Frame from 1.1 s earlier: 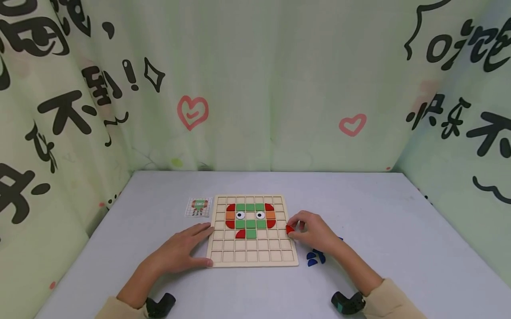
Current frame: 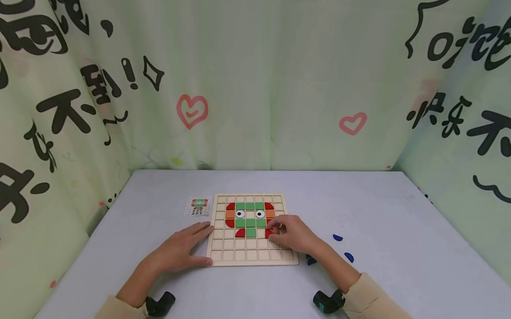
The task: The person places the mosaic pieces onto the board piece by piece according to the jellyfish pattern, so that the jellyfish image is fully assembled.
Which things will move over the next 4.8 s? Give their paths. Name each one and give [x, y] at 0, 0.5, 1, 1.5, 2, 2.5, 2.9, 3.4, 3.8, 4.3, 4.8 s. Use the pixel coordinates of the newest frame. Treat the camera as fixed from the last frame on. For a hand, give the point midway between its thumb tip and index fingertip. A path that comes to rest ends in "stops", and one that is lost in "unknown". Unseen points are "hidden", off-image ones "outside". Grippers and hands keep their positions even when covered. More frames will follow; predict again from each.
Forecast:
blue semicircle mosaic piece: [338, 237] [338, 237] [338, 237] [338, 237] [338, 238] [338, 238] [338, 238] [326, 237] stops
blue semicircle mosaic piece: [349, 257] [349, 257] [349, 257] [349, 257] [349, 257] [349, 257] [349, 257] [349, 257] [349, 257] [347, 256] [333, 249]
right hand: [274, 233] [272, 232] [268, 232] [278, 230] [298, 230] [326, 233] [337, 237] [329, 237] [348, 247] [349, 254] [337, 249]

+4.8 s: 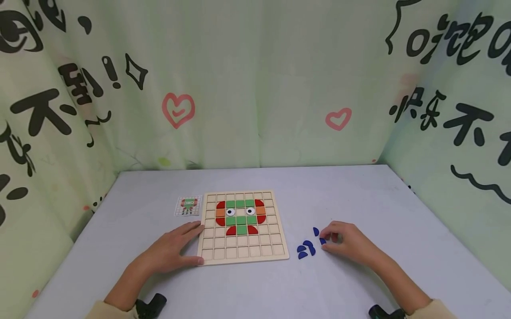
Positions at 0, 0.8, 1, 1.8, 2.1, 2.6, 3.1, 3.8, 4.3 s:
blue semicircle mosaic piece: [323, 241] [294, 234] [282, 234] [260, 238] [257, 238] stops
right hand: [327, 241] [298, 235] [287, 235] [265, 238] [262, 239] [261, 239] [262, 237] [296, 230] [317, 229]

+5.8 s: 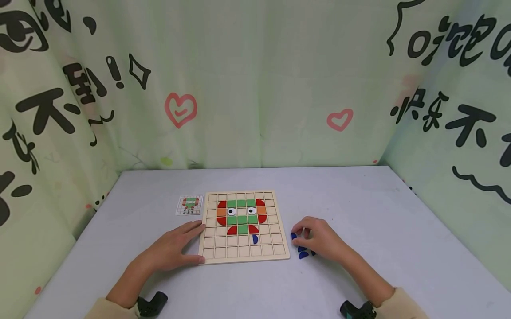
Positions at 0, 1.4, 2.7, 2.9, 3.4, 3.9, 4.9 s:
blue semicircle mosaic piece: [294, 236] [273, 243] [257, 248] stops
right hand: [298, 236] [277, 243] [263, 249] [263, 249] [278, 244] [305, 242] [316, 242]

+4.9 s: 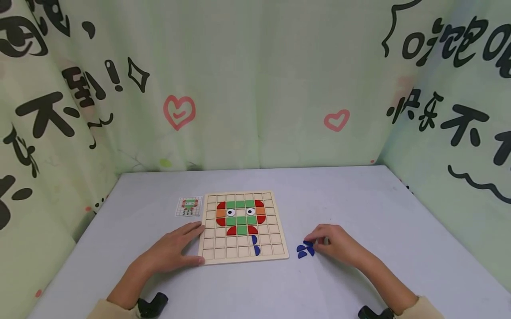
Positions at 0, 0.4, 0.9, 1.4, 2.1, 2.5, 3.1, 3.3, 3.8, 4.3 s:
blue semicircle mosaic piece: [308, 243] [306, 244] [305, 244] [304, 244] [302, 242] [301, 242] [287, 237] [279, 237] [266, 238] [257, 239]
right hand: [315, 241] [312, 241] [311, 241] [309, 242] [305, 243] [305, 242] [291, 237] [283, 237] [270, 237] [261, 239]

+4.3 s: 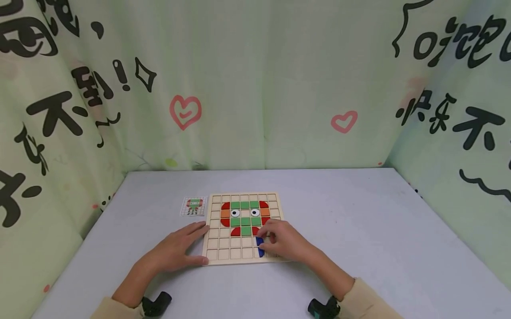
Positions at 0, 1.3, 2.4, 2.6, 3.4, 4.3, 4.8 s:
blue semicircle mosaic piece: [261, 241] [248, 241] stops
blue semicircle mosaic piece: [315, 257] [315, 257] [315, 257] [313, 257] [301, 235] [302, 230] [299, 231]
blue semicircle mosaic piece: [303, 251] [303, 251] [303, 251] [303, 251] [296, 234] [295, 228] [291, 229]
blue semicircle mosaic piece: [306, 258] [306, 258] [306, 258] [306, 258] [294, 239] [300, 238] [296, 242]
right hand: [265, 241] [253, 240] [304, 240] [309, 248] [300, 235] [307, 228] [303, 230]

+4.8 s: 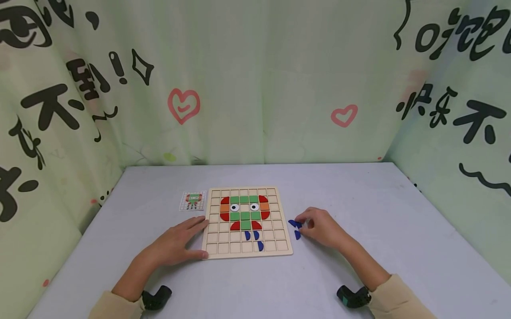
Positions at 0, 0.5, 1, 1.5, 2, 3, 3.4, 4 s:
blue semicircle mosaic piece: [299, 225] [297, 226] [294, 224] [282, 226] [265, 233] [249, 245] stops
right hand: [303, 224] [300, 226] [298, 224] [287, 226] [270, 234] [254, 245] [263, 236] [288, 222]

